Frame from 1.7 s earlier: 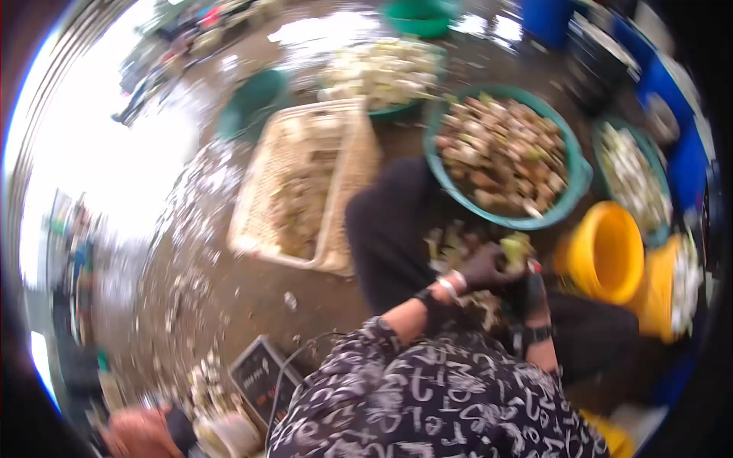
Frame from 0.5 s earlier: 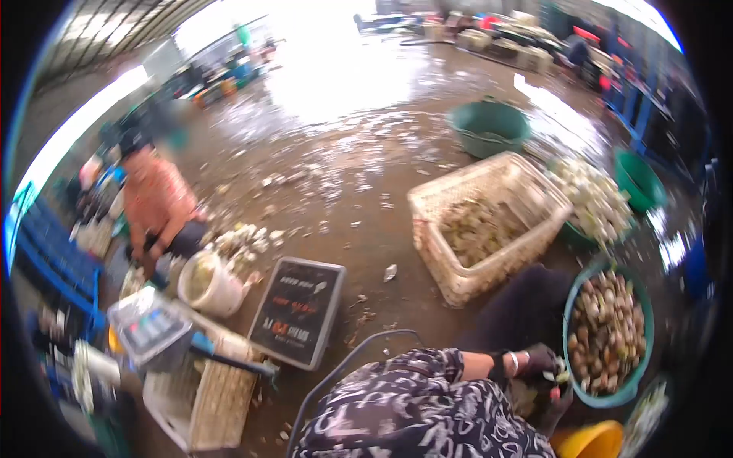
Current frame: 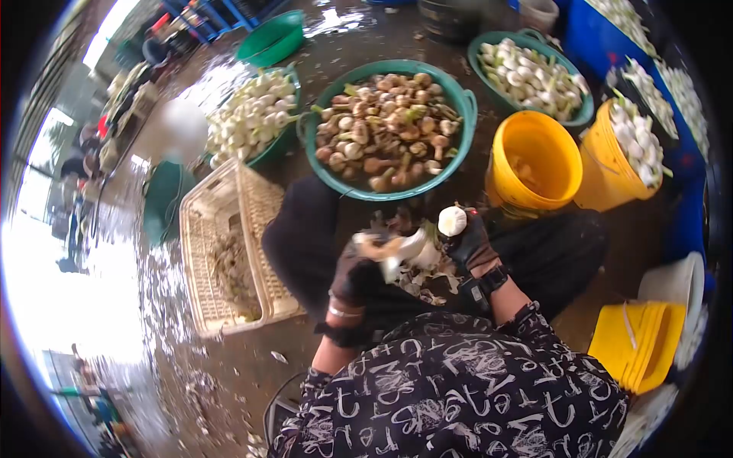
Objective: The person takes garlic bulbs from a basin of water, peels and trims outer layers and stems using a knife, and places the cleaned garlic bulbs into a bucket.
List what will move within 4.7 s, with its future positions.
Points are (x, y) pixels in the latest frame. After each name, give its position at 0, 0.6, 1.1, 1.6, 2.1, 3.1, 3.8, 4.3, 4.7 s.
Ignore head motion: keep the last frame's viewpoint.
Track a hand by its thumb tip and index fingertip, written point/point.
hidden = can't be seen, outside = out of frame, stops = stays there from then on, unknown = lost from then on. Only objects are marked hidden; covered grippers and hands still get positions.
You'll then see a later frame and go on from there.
small knife: (439, 232) (463, 220) (465, 187) (452, 206) (441, 217) (461, 200) (464, 196) (455, 188) (444, 202)
garlic bulb: hidden hidden (438, 192) (433, 210) (433, 224) (444, 213) (449, 202) hidden hidden
garlic bulb: (402, 177) (402, 177) (402, 177) (402, 177) (402, 177) (402, 177) (402, 177) (417, 175) (432, 208)
left hand: (376, 250)/(382, 236) (397, 182)/(387, 169) (448, 206)/(436, 180) (448, 231)/(437, 205) (428, 228)/(427, 220) (412, 272)/(407, 254) (413, 211)/(401, 202) (428, 179)/(413, 175) (441, 224)/(435, 196)
right hand: (467, 206)/(455, 205) (461, 212)/(449, 211) (460, 181)/(460, 186) (453, 202)/(439, 205) (442, 219)/(431, 216) (465, 194)/(455, 193) (465, 193)/(457, 194) (455, 182)/(449, 189) (439, 198)/(440, 208)

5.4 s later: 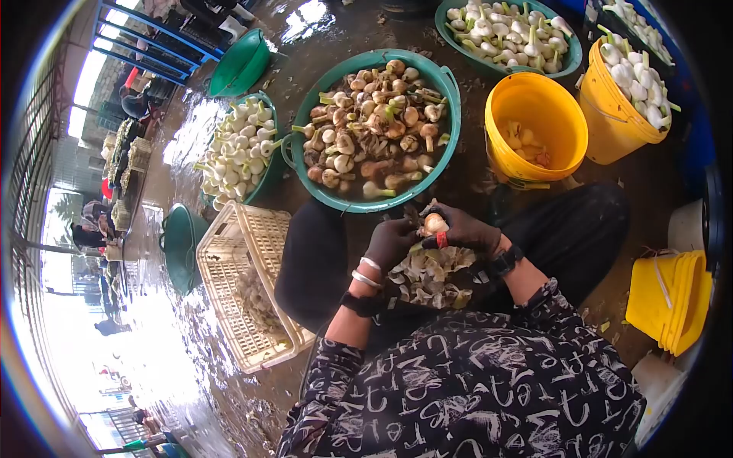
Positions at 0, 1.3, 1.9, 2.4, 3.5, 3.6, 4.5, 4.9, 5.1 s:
small knife: (433, 240) (465, 182) (470, 181) (453, 208) (447, 200) (447, 199) (448, 198) (461, 186) (455, 192)
garlic bulb: (434, 224) (444, 204) (447, 199) (441, 224) hidden hidden hidden hidden hidden
garlic bulb: (371, 190) (371, 190) (371, 190) hidden (423, 211) (431, 213) (434, 214) (448, 201) (436, 200)
left hand: (421, 238)/(417, 229) (422, 276)/(422, 268) (422, 278)/(415, 272) (396, 193)/(384, 168) (435, 223)/(425, 201) (437, 227)/(420, 198) (417, 242)/(419, 236) (428, 276)/(419, 266) (437, 219)/(429, 219)
right hand: (427, 241)/(423, 222) (464, 178)/(456, 182) (470, 176)/(461, 181) (443, 203)/(448, 201) (445, 199)/(432, 207) (447, 201)/(429, 214) (447, 193)/(442, 196) (455, 186)/(445, 195) (455, 187)/(445, 203)

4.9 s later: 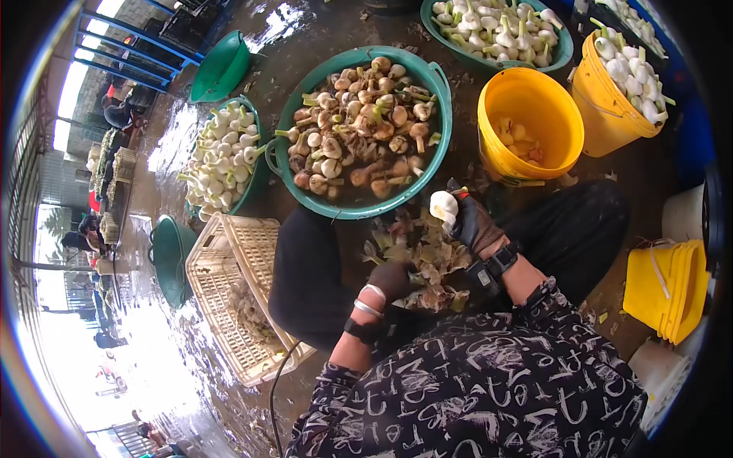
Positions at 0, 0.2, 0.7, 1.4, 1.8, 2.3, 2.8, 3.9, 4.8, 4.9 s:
small knife: (456, 189) (451, 197) (499, 149) (438, 205) (442, 203) (431, 234) (418, 244) (447, 197) (457, 185) (451, 189)
garlic bulb: (443, 206) (431, 206) (522, 107) hidden hidden hidden hidden hidden hidden hidden
garlic bulb: hidden hidden hidden (416, 209) (429, 217) (417, 219) (405, 225) (433, 222) (441, 213) (436, 216)
left hand: (426, 283)/(415, 273) (433, 226)/(424, 225) (388, 188)/(377, 176) (430, 216)/(416, 199) (424, 216)/(402, 191) (400, 230)/(395, 213) (390, 216)/(396, 215) (421, 247)/(419, 240) (427, 280)/(423, 263) (411, 228)/(394, 213)
right hand: (451, 190)/(439, 199) (451, 191)/(441, 208) (493, 143)/(454, 150) (433, 198)/(437, 205) (440, 208)/(431, 219) (427, 234)/(413, 208) (421, 230)/(411, 210) (441, 193)/(438, 192) (459, 179)/(451, 188) (451, 185)/(445, 202)

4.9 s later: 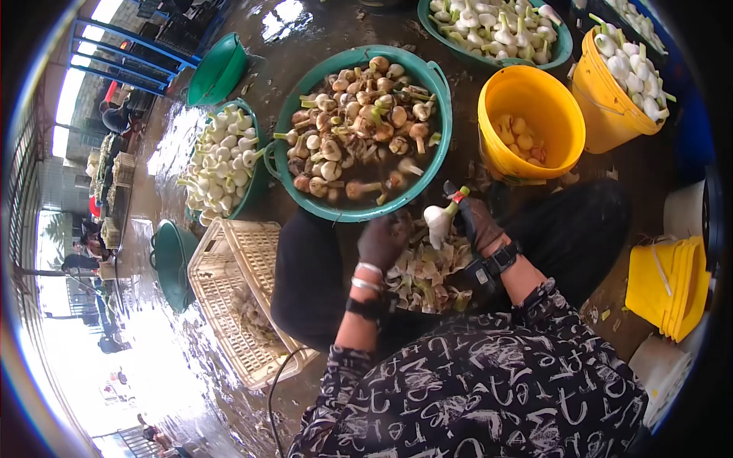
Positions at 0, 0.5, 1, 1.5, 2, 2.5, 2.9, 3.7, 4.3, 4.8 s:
small knife: (452, 191) (454, 193) (494, 128) (454, 212) (443, 204) (445, 218) (444, 213) (438, 214) (436, 219) (447, 210)
garlic bulb: (355, 190) (355, 190) (364, 190) (374, 190) (386, 190) (416, 229) (439, 230) (415, 214) (419, 236) (421, 240)
left hand: (413, 231)/(395, 216) (400, 211)/(392, 209) (379, 193)/(365, 186) (378, 197)/(368, 188) (396, 189)/(390, 186) (430, 242)/(415, 210) (427, 231)/(407, 198) (401, 220)/(398, 213) (432, 242)/(413, 211) (432, 259)/(428, 237)
right hand: (452, 188)/(447, 205) (457, 190)/(444, 196) (492, 123)/(465, 138) (446, 210)/(440, 215) (437, 202)/(432, 211) (435, 212)/(434, 228) (440, 213)/(434, 220) (434, 215)/(427, 201) (428, 215)/(425, 222) (441, 207)/(427, 203)

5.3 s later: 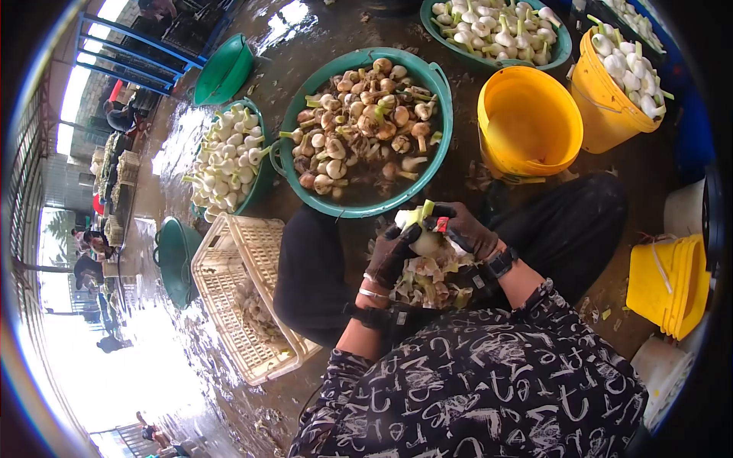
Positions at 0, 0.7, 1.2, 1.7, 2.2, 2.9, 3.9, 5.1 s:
small knife: (435, 223) (443, 203) (458, 193) (522, 117) (455, 199) (450, 214) (444, 207) (458, 200)
garlic bulb: (423, 237) (437, 221) (445, 207) (484, 82) hidden hidden hidden hidden
garlic bulb: hidden hidden hidden hidden (389, 178) (432, 219) (448, 225) (442, 216)
left hand: (416, 228)/(420, 219) (424, 228)/(422, 217) (416, 230)/(400, 217) (410, 170)/(398, 163) (413, 171)/(402, 159) (445, 230)/(439, 209) (434, 236)/(437, 223) (408, 279)/(398, 274)
right hand: (427, 221)/(418, 218) (438, 202)/(440, 199) (443, 209)/(445, 196) (518, 112)/(495, 108) (454, 194)/(446, 208) (447, 210)/(446, 220) (438, 219)/(438, 225) (449, 215)/(442, 202)

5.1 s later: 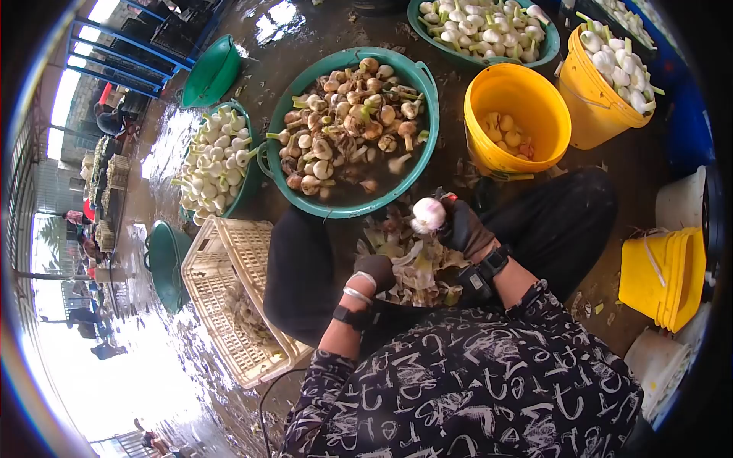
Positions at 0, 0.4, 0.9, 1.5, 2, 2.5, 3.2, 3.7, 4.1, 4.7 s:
small knife: (444, 198) (447, 196) (487, 164) (440, 189) (437, 204) (433, 210) (425, 209) (427, 220) (425, 232) (414, 246)
garlic bulb: (428, 214) (426, 206) (461, 165) hidden hidden hidden hidden hidden hidden hidden
garlic bulb: (396, 165) (396, 165) (407, 179) (421, 199) (426, 215) (419, 221) (421, 224) (413, 228) (413, 233) (400, 231)
left hand: (397, 278)/(387, 273) (413, 212)/(417, 210) (399, 166)/(390, 154) (440, 211)/(425, 185) (433, 220)/(412, 190) (412, 231)/(408, 225) (416, 234)/(410, 222) (395, 225)/(401, 226) (404, 233)/(400, 226) (380, 221)/(386, 220)
right hand: (436, 213)/(429, 201) (433, 208)/(431, 208) (464, 174)/(465, 165) (435, 185)/(434, 192) (441, 209)/(426, 214) (433, 211)/(427, 221) (427, 213)/(414, 231) (435, 218)/(412, 218) (418, 229)/(406, 224) (409, 238)/(402, 220)

